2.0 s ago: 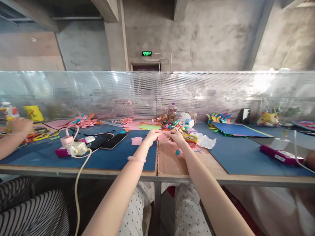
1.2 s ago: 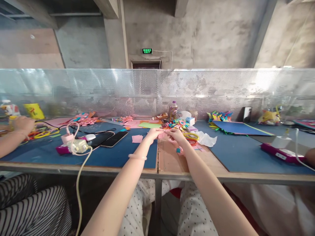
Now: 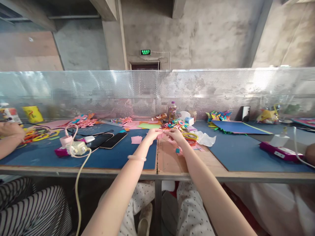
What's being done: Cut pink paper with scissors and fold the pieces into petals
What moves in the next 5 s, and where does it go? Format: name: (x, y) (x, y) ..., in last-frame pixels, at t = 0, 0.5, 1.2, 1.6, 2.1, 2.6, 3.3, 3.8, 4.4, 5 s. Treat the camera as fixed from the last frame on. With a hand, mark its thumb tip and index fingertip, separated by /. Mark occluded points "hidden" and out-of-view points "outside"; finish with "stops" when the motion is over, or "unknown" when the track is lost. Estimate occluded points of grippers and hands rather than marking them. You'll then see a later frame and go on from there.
pink paper piece: (163, 134) (163, 133) (163, 133) (163, 133) (163, 133) (162, 130) (165, 132) (169, 133) stops
red-handled scissors: (187, 141) (187, 141) (187, 141) (187, 141) (187, 141) (187, 141) (184, 136) (179, 136) (171, 135) (175, 131)
left hand: (164, 132)/(164, 131) (164, 131)/(164, 130) (164, 131)/(164, 130) (164, 131)/(164, 130) (164, 131)/(164, 130) (164, 131)/(163, 130) (167, 135)/(166, 134) (170, 136)/(171, 133) stops
right hand: (165, 131)/(168, 135) (165, 130)/(167, 133) (167, 129)/(169, 133) (163, 133)/(168, 138) (162, 136)/(165, 139) (174, 130)/(176, 134) (187, 135)/(188, 133) unknown

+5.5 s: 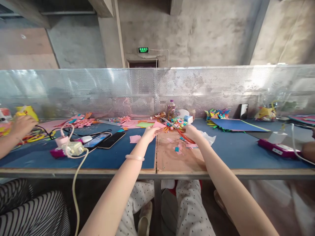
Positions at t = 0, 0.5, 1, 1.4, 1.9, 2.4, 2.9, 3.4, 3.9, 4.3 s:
right hand: (180, 131)/(183, 132) (179, 138)/(182, 139) (182, 138)/(184, 139) (183, 138)/(186, 139) (183, 138)/(185, 139) stops

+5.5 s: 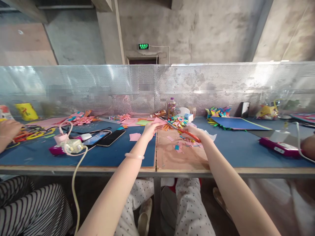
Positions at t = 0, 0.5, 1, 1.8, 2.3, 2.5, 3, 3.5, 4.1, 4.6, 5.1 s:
red-handled scissors: (178, 129) (177, 129) (177, 129) (177, 129) (176, 129) (176, 129) (176, 129) (176, 129) (179, 133) (182, 125) (182, 124)
right hand: (182, 136)/(184, 137) (181, 137)/(182, 138) (182, 137)/(182, 138) (181, 137)/(184, 139) (182, 137)/(184, 138) (182, 137)/(183, 138) (181, 137)/(182, 139) (179, 137)/(181, 139) (179, 137)/(183, 138) (182, 127)/(186, 128) (178, 129)/(184, 127)

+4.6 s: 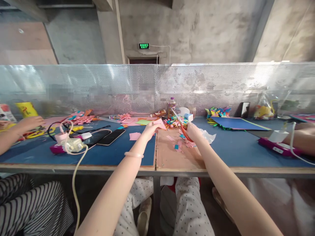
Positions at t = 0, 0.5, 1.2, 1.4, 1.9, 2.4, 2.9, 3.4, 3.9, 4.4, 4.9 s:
pink paper piece: (159, 124) (161, 124) (156, 119) (155, 117) (167, 123) (161, 122) (149, 120) (148, 117) (155, 116) (159, 117) (160, 116)
red-handled scissors: (182, 125) (182, 123) (177, 127) (177, 127) (175, 123) (176, 122) (173, 129) (174, 128) (175, 130) stops
left hand: (163, 124)/(162, 123) (164, 124)/(164, 121) (158, 121)/(159, 121) (157, 120)/(157, 120) (169, 126)/(170, 127) (163, 124)/(163, 124) (152, 123)/(152, 122) (150, 120)/(151, 118) (157, 119)/(157, 120) (161, 119)/(160, 121) (163, 119)/(161, 120)
right hand: (181, 127)/(186, 128) (178, 129)/(184, 126) (176, 128)/(180, 131) (177, 129)/(181, 129) (171, 129)/(173, 125) (175, 126)/(179, 124) (173, 134)/(181, 127) (173, 130)/(178, 128) (174, 133)/(177, 135) (176, 134)/(178, 135) (177, 134)/(176, 134)

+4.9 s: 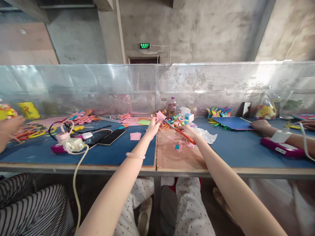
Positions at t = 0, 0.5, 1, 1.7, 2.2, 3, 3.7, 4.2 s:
right hand: (177, 134)/(176, 134) (177, 133)/(177, 134) (177, 134)/(178, 135) (177, 134)/(179, 135) (172, 133)/(177, 136) stops

